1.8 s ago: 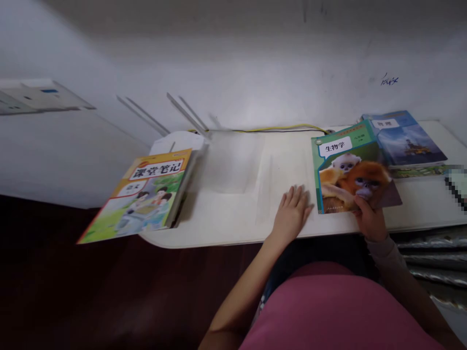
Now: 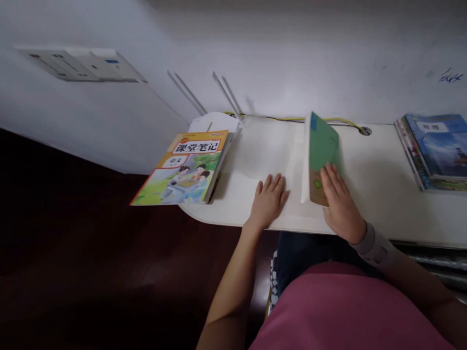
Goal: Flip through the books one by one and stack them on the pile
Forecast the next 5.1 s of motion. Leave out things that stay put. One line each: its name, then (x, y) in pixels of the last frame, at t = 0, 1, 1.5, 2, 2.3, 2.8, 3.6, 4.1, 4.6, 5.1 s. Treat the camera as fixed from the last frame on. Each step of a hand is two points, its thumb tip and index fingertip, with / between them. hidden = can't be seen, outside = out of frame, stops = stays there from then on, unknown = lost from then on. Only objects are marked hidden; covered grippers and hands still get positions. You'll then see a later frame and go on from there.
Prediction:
green biology textbook with monkeys on the cover: (323, 159) (308, 177) (308, 177) (308, 176) (308, 178) (311, 174) (317, 178) (322, 178) (324, 180) (326, 183)
left hand: (285, 193)/(283, 178) (274, 199)/(281, 186) (273, 195)/(278, 184) (265, 193)/(272, 184) (266, 191)/(272, 180) (306, 200)/(296, 176) (371, 223)/(368, 198) (383, 231)/(379, 202) unknown
right hand: (328, 198)/(319, 168) (283, 211)/(283, 190) (280, 221)/(281, 194) (291, 212)/(288, 203) (298, 200)/(302, 203) (307, 197)/(305, 202) (372, 220)/(373, 200) (379, 221)/(379, 201) (382, 220)/(383, 199) (382, 218)/(386, 198)

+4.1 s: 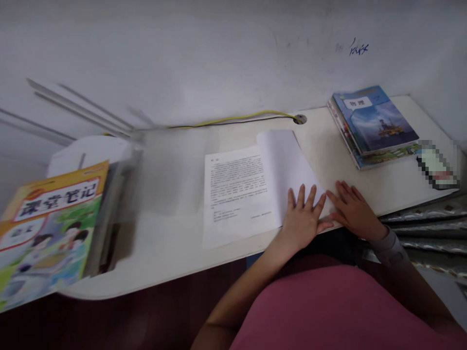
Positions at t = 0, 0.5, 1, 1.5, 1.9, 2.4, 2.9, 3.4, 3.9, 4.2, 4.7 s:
right hand: (329, 215)/(327, 193) (331, 213)/(330, 190) (331, 211)/(332, 188) (330, 211)/(332, 188) (330, 211)/(332, 186) (338, 196)/(336, 179) (336, 199)/(337, 175) stops

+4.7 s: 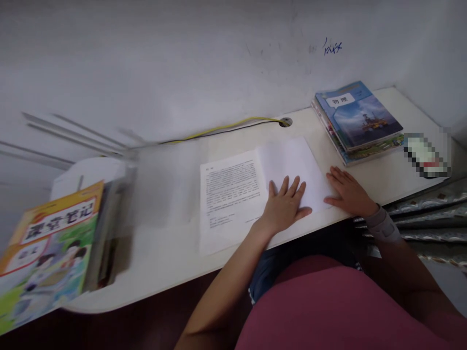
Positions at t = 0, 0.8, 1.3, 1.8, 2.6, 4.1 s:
right hand: (324, 199)/(325, 174) (323, 200)/(326, 175) (324, 199)/(326, 174) (327, 197)/(326, 176) (294, 210)/(295, 191) (295, 208)/(298, 189)

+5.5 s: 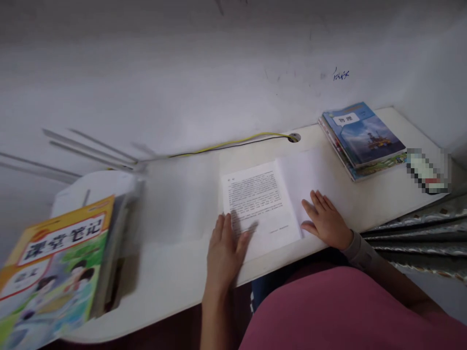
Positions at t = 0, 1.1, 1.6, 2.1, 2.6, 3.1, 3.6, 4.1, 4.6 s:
green biology textbook with monkeys on the cover: (286, 201) (286, 196) (288, 197) (289, 195) stops
clear plastic book cover: (216, 201) (216, 201) (216, 201) (216, 201) (216, 201) (216, 201) (216, 201) (216, 201) (213, 223)
left hand: (246, 233)/(229, 214) (246, 230)/(231, 212) (246, 231)/(231, 212) (246, 231)/(229, 213) (245, 231)/(228, 213) (246, 231)/(229, 213) (246, 231)/(229, 213) (248, 226)/(232, 214) (235, 222)/(234, 210)
right hand: (302, 226)/(302, 203) (303, 221)/(304, 200) (304, 220)/(304, 199) (305, 219)/(305, 198) (306, 218)/(306, 198) (306, 218)/(307, 198) (307, 217)/(307, 197) (301, 227)/(298, 202) (291, 226)/(286, 198)

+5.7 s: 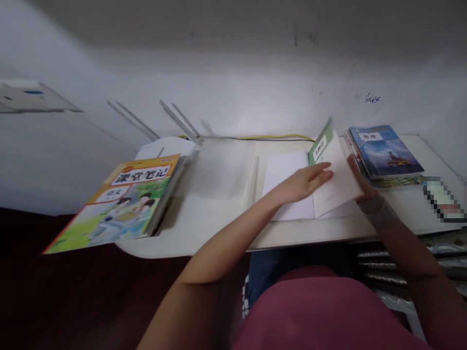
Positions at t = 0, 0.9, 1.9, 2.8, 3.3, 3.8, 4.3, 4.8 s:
left hand: (329, 173)/(329, 170) (283, 187)/(281, 180) (280, 189)/(274, 176) (277, 189)/(277, 184) (274, 187)/(274, 181) (275, 187)/(272, 178) stops

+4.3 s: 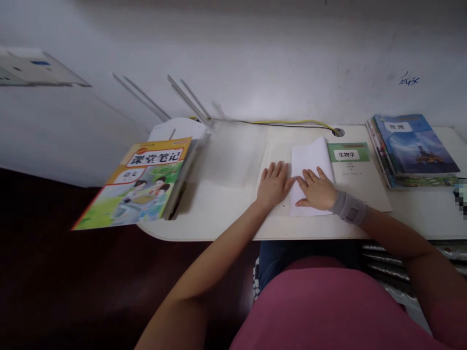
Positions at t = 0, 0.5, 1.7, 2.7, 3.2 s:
left hand: (292, 179)/(286, 165) (291, 180)/(287, 168) (289, 159)/(288, 160) (289, 155)/(291, 158) (287, 152)/(291, 153)
right hand: (295, 203)/(298, 177) (294, 202)/(298, 176) (295, 177)/(297, 159) (294, 172)/(296, 154) (294, 173)/(295, 156)

